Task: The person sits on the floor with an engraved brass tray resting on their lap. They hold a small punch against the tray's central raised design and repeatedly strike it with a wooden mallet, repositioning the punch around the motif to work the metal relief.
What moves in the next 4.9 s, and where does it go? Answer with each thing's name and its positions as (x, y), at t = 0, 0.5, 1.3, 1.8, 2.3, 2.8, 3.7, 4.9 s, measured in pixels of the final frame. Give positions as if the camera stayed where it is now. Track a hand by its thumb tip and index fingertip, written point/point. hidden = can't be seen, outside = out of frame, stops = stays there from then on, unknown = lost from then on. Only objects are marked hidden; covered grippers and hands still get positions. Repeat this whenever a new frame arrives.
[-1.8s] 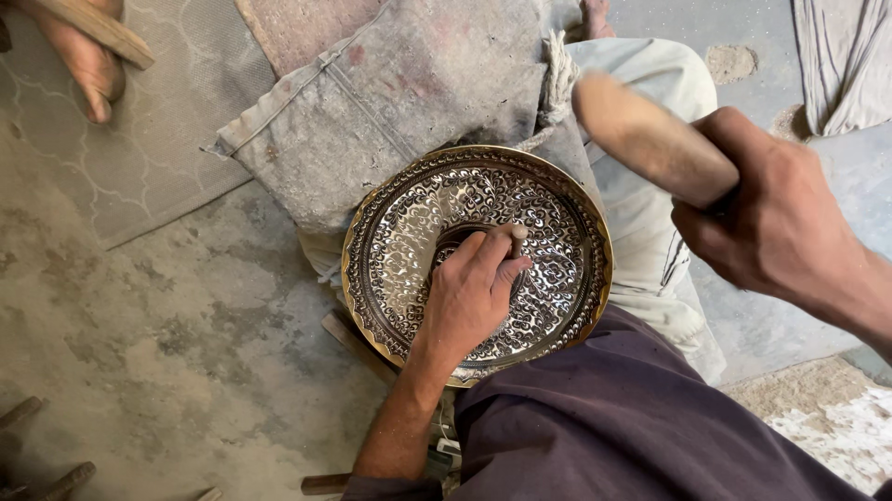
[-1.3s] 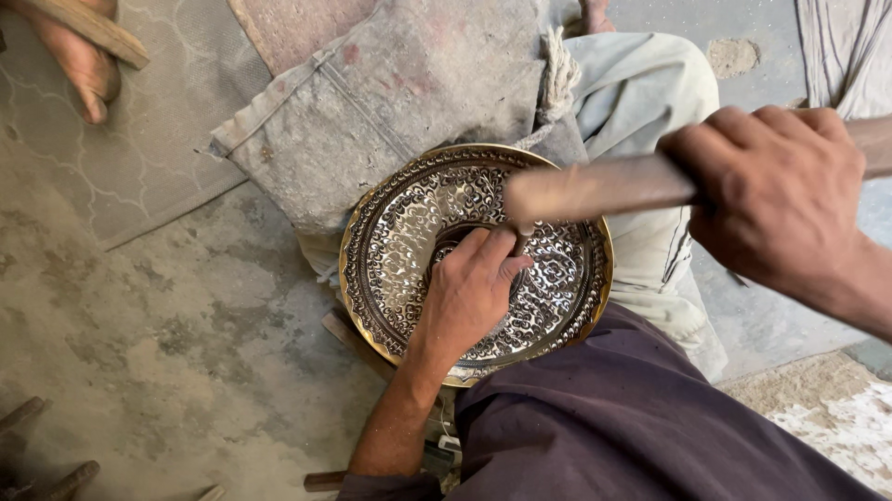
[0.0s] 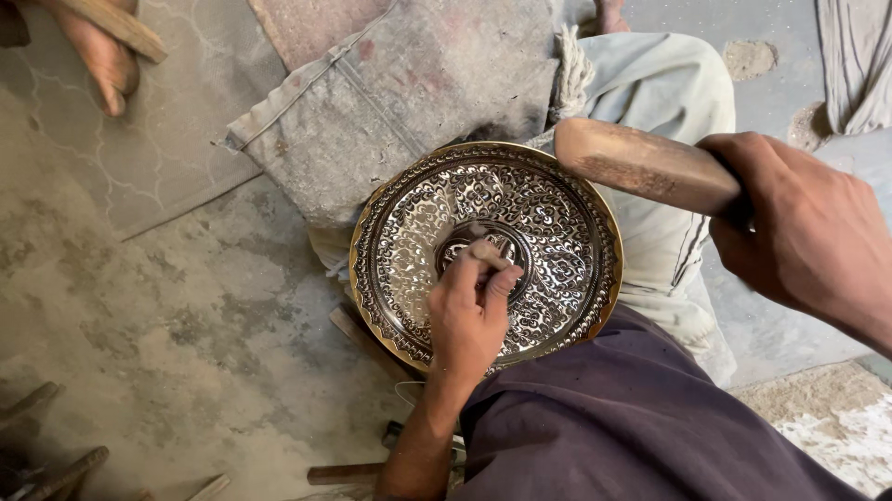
wooden mallet stick: (704, 181) (674, 178) (655, 189) (697, 181) (694, 197) (684, 197) (704, 226) (732, 181)
small punch tool: (491, 257) (495, 266) (503, 253) (504, 252) (506, 262) (507, 257) (523, 263) (541, 258)
left hand: (518, 265)/(501, 256) (519, 268)/(500, 267) (525, 258)/(507, 258) (525, 262)/(507, 256) (526, 265)/(506, 242) (527, 268)/(511, 248) (537, 278)/(520, 257) (540, 278)/(539, 248)
right hand: (728, 214)/(717, 149) (663, 199)/(598, 152) (682, 201)/(616, 152) (681, 191)/(633, 152) (681, 200)/(647, 163) (701, 199)/(659, 165) (730, 228)/(690, 196) (681, 245)/(697, 189)

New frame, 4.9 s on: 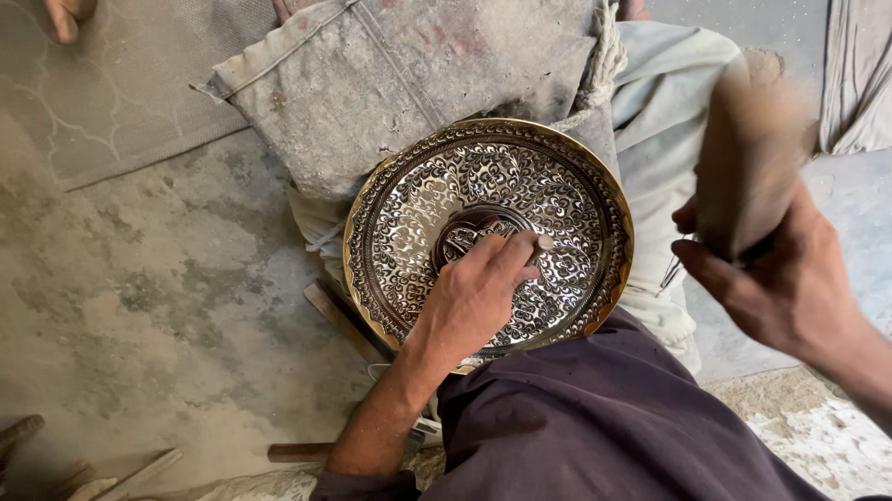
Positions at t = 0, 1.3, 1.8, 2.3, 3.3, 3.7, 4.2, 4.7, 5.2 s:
wooden mallet stick: (746, 188) (720, 223) (716, 222) (719, 203) (688, 197) (698, 202) (716, 203) (685, 228) (764, 172)
small punch tool: (538, 249) (547, 247) (533, 247) (498, 252) (510, 257) (518, 258) (526, 256) (528, 261) (522, 217)
left hand: (535, 269)/(537, 239) (537, 268)/(548, 236) (534, 265)/(530, 237) (516, 265)/(505, 241) (522, 271)/(510, 237) (528, 273)/(519, 236) (528, 279)/(525, 238) (524, 274)/(532, 244) (541, 237)/(534, 198)
right hand: (686, 248)/(709, 193) (733, 248)/(713, 191) (741, 255)/(721, 194) (749, 206)/(712, 164) (705, 216)/(658, 160) (724, 211)/(690, 168) (727, 237)/(702, 187) (714, 250)/(688, 204) (739, 220)/(769, 164)

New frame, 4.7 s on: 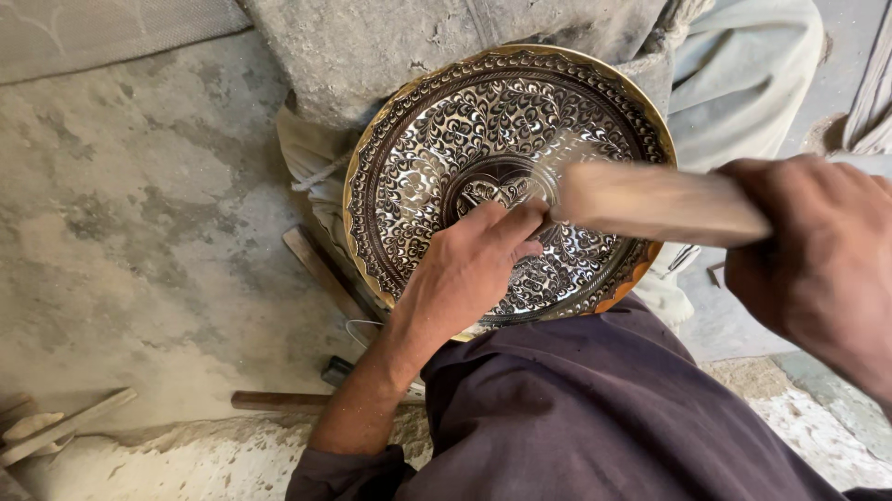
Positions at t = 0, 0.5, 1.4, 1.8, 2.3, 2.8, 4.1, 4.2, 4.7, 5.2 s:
wooden mallet stick: (718, 209) (816, 157) (727, 150) (744, 93) (729, 125) (733, 142) (719, 144) (696, 132) (549, 205) (719, 146)
small punch tool: (542, 225) (549, 174) (543, 187) (542, 179) (541, 180) (543, 190) (533, 206) (516, 207) (533, 197) (550, 188)
left hand: (534, 240)/(550, 207) (566, 200)/(567, 155) (555, 201)/(536, 154) (558, 199)/(543, 165) (559, 200)/(543, 161) (557, 204)/(539, 178) (553, 215)/(533, 198) (544, 217)/(520, 214) (517, 241)/(513, 240) (555, 219)/(535, 202)
right hand: (743, 235)/(730, 182) (774, 206)/(826, 147) (789, 157)/(747, 111) (765, 132)/(768, 68) (793, 152)/(763, 86) (783, 149)/(767, 98) (762, 154)/(735, 89) (750, 159)/(724, 93) (607, 192)/(552, 114) (766, 150)/(742, 101)

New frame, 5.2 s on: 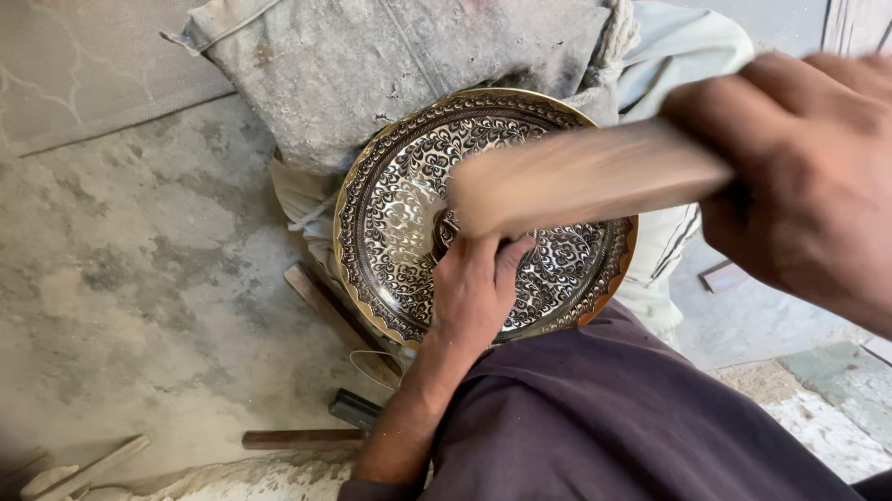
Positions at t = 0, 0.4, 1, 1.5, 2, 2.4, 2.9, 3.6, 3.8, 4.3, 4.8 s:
wooden mallet stick: (669, 163) (741, 226) (681, 159) (673, 146) (675, 150) (687, 140) (682, 172) (758, 232) (764, 215) (689, 191) (617, 198)
small punch tool: (526, 212) (538, 203) (513, 225) (513, 223) (514, 226) (516, 224) (520, 231) (573, 226) (566, 227) (520, 236) hidden
left hand: (535, 241)/(515, 226) (543, 225)/(545, 190) (531, 239)/(516, 214) (528, 240)/(513, 212) (527, 240)/(511, 223) (529, 244)/(514, 217) (535, 248)/(516, 222) (533, 239)/(572, 212) (528, 239)/(561, 218) (526, 252)/(518, 224) (495, 268)/(470, 256)
right hand: (711, 164)/(682, 122) (762, 241)/(749, 195) (691, 158)/(684, 109) (724, 157)/(676, 104) (699, 155)/(656, 108) (715, 172)/(690, 114) (724, 169)/(698, 137) (714, 234)/(728, 211) (703, 241)/(726, 222) (709, 192)/(699, 172) (562, 191)/(537, 145)

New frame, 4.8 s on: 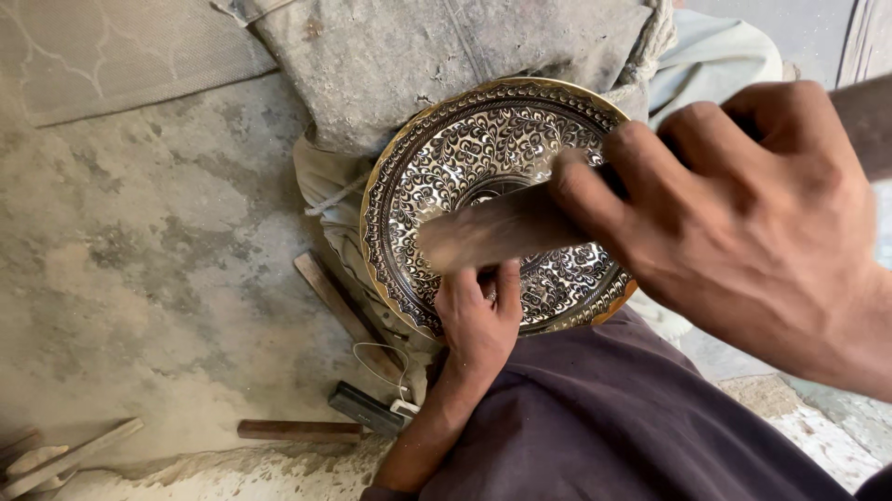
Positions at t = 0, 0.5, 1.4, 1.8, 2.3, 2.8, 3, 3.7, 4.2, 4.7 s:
wooden mallet stick: (655, 188) (675, 179) (716, 204) (710, 226) (771, 113) (658, 22) (655, 30) (753, 110) (793, 179) (784, 189)
small punch tool: hidden hidden (354, 284) (411, 217) (450, 148) (465, 168) (475, 170) (534, 153) (584, 147) (602, 150)
left hand: (513, 261)/(487, 249) (517, 256)/(497, 239) (387, 285)/(354, 266) (440, 222)/(421, 213) (484, 148)/(461, 152) (492, 165)/(476, 169) (498, 167)/(486, 172) (544, 168)/(536, 132) (561, 172)/(585, 123) (557, 167)/(598, 129)
right hand: (598, 180)/(579, 131) (633, 165)/(632, 138) (670, 192)/(685, 178) (664, 204)/(683, 185) (705, 166)/(761, 93) (600, 55)/outside (596, 52)/outside (807, 120)/(750, 35) (777, 236)/(795, 187) (757, 221)/(766, 189)

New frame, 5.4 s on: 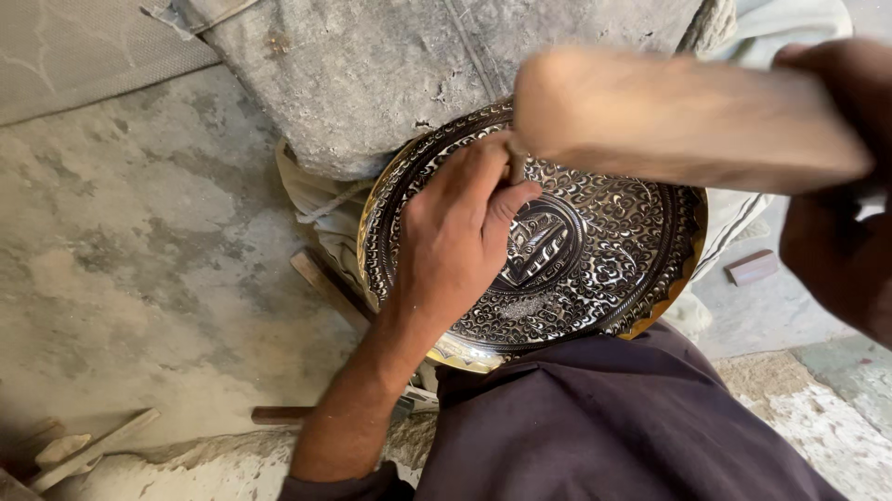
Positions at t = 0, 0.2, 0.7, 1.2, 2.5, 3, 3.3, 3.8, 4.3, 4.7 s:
wooden mallet stick: (767, 128) (720, 136) (658, 102) (800, 162) outside outside outside (734, 53) outside (861, 34)
small punch tool: (517, 164) (525, 163) (546, 159) (567, 155) (485, 149) (502, 142) (509, 142) (512, 159) (523, 146) (533, 148)
left hand: (540, 181)/(521, 148) (507, 186)/(480, 167) (493, 198)/(468, 194) (548, 182)/(567, 143) (510, 171)/(487, 137) (519, 171)/(500, 125) (523, 172)/(497, 129) (526, 177)/(511, 127) (529, 180)/(522, 125) (535, 182)/(527, 126)
right hand: (820, 157)/(775, 79) (823, 126)/(768, 46) (763, 100)/(684, 25) (823, 200)/(801, 116) (742, 63)/outside (735, 53)/outside (776, 67)/outside (802, 59)/outside (787, 82)/(778, 15) (841, 90)/(806, 34)

